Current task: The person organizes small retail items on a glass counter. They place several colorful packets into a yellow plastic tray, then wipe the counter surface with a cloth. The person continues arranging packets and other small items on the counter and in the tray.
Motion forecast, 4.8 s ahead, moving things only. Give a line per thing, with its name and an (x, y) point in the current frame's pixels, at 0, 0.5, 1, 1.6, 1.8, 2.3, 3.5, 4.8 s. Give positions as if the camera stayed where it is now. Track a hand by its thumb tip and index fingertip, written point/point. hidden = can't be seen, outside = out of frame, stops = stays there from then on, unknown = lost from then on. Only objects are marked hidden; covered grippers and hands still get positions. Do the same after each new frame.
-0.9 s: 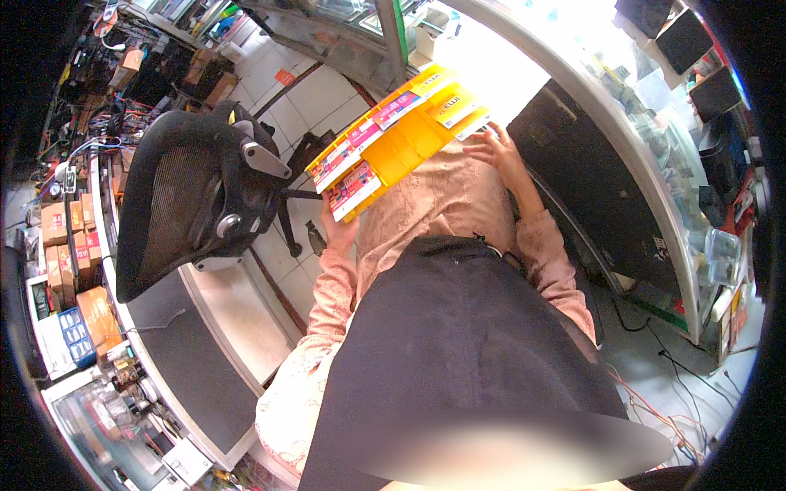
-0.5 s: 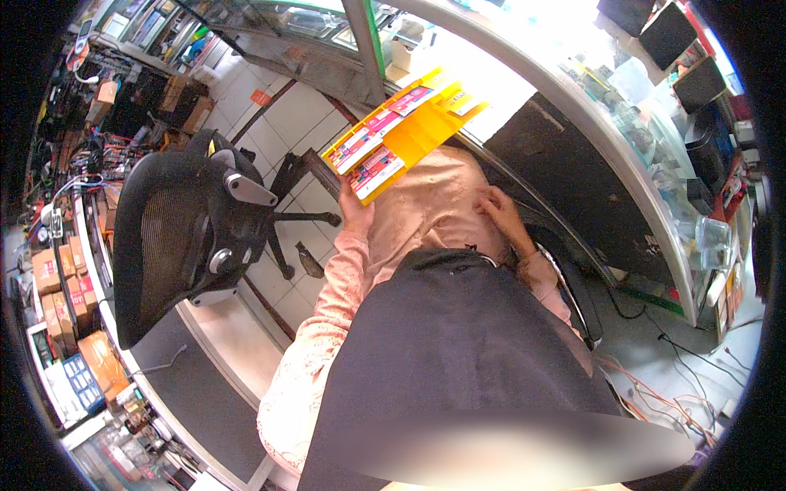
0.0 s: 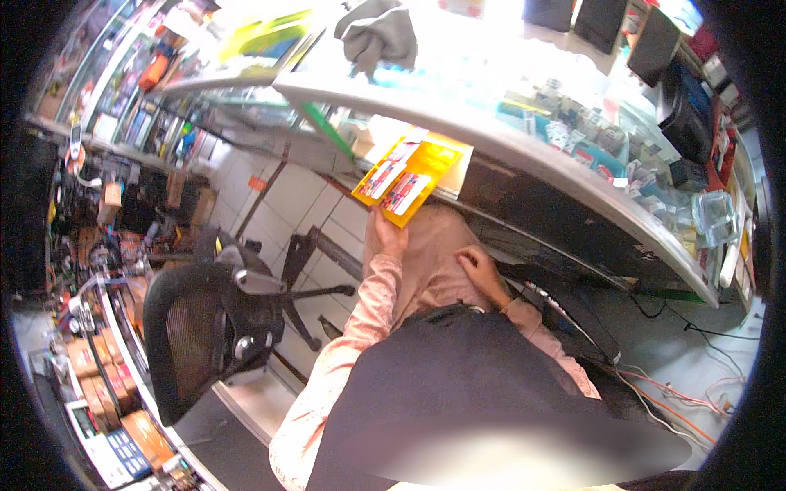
orange-yellow plastic tray with packets: (408, 176) (412, 144) (486, 103) (480, 102) (472, 97) (469, 95) hidden (457, 67)
left hand: (371, 204)/(386, 191) (387, 165)/(400, 159) (395, 130)/(404, 126) (389, 110)/(393, 107) (386, 107)/(389, 105) (381, 104)/(380, 101) unknown
right hand: (462, 257)/(459, 253) (454, 267)/(451, 266) (467, 247)/(463, 247) (472, 242)/(468, 242) (473, 240)/(470, 240) (472, 234)/(469, 235) stops

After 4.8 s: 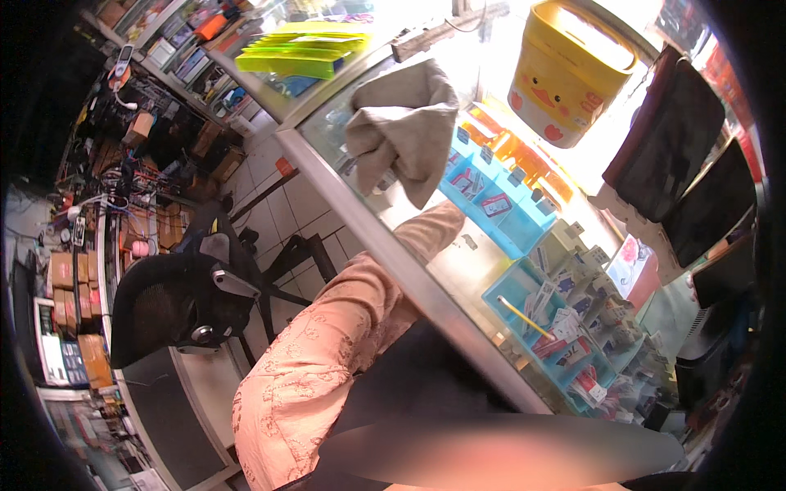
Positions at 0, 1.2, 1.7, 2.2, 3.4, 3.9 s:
neon yellow-green tiered card holder: (302, 49) (321, 25) (390, 59) (391, 369) (388, 364) (353, 325)
small stack of voucher packets: hidden hidden hidden (432, 437) (332, 360) (642, 373)
left hand: (493, 198)/(510, 189) (265, 28)/(272, 29) (245, 43)/(250, 37) (294, 345)/(287, 340) (319, 355)/(309, 353) (289, 307)/(304, 297)
right hand: (446, 331)/(442, 328) (428, 352)/(424, 350) (419, 359)/(417, 354) (425, 450)/(462, 447) (360, 380)/(358, 374) (635, 380)/(656, 376)

